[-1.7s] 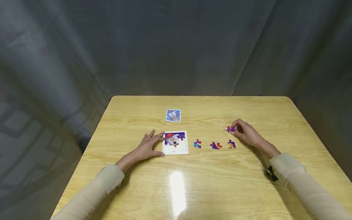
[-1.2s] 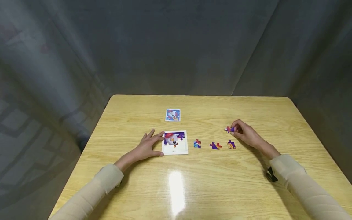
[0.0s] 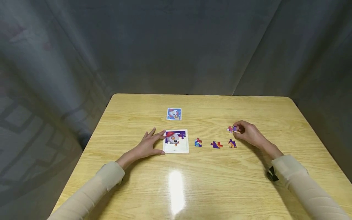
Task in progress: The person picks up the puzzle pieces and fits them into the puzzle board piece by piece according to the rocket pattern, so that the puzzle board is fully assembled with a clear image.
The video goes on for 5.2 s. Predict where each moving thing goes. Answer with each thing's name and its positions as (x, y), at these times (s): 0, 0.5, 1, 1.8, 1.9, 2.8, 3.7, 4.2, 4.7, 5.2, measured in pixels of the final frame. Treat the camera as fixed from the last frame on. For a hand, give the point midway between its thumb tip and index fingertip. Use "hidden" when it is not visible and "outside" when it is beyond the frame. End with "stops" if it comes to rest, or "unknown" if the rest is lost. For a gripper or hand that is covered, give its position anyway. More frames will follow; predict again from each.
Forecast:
red and purple edge puzzle piece: (233, 129) (231, 128) (225, 128) (211, 130) (210, 130) (193, 136) (183, 139) stops
right hand: (237, 131) (236, 129) (231, 129) (218, 132) (216, 133) (196, 137) (186, 141) (186, 142) (186, 142) (202, 142)

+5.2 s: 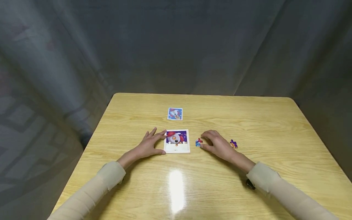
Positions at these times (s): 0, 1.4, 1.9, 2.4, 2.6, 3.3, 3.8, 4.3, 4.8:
blue and red corner puzzle piece: (199, 142) (198, 143) (200, 142) (194, 146) (194, 145) (187, 143) (180, 142) (175, 143) (173, 145)
right hand: (203, 142) (199, 145) (200, 143) (195, 146) (194, 147) (187, 145) (180, 144) (175, 145) (173, 147)

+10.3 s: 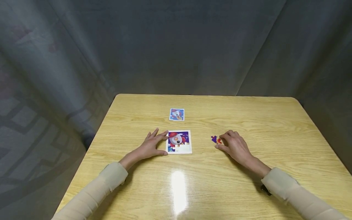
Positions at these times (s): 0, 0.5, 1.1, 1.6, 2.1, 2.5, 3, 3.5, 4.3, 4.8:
purple and orange-red puzzle piece: (217, 140) (215, 140) (214, 141) (210, 142) (202, 142) (193, 144) (185, 145) (181, 147) stops
right hand: (220, 144) (220, 143) (218, 144) (215, 144) (206, 145) (197, 147) (188, 149) (183, 149) stops

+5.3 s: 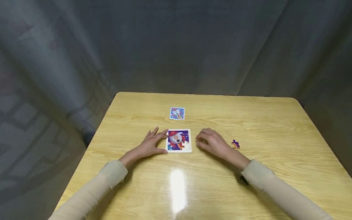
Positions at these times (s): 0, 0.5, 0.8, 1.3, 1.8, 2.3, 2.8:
yellow and purple corner puzzle piece: (235, 144) (235, 144) (235, 144) (235, 143) (233, 146) (222, 144) (207, 140)
right hand: (199, 143) (234, 144) (238, 146) (238, 146) (235, 148) (224, 146) (208, 142)

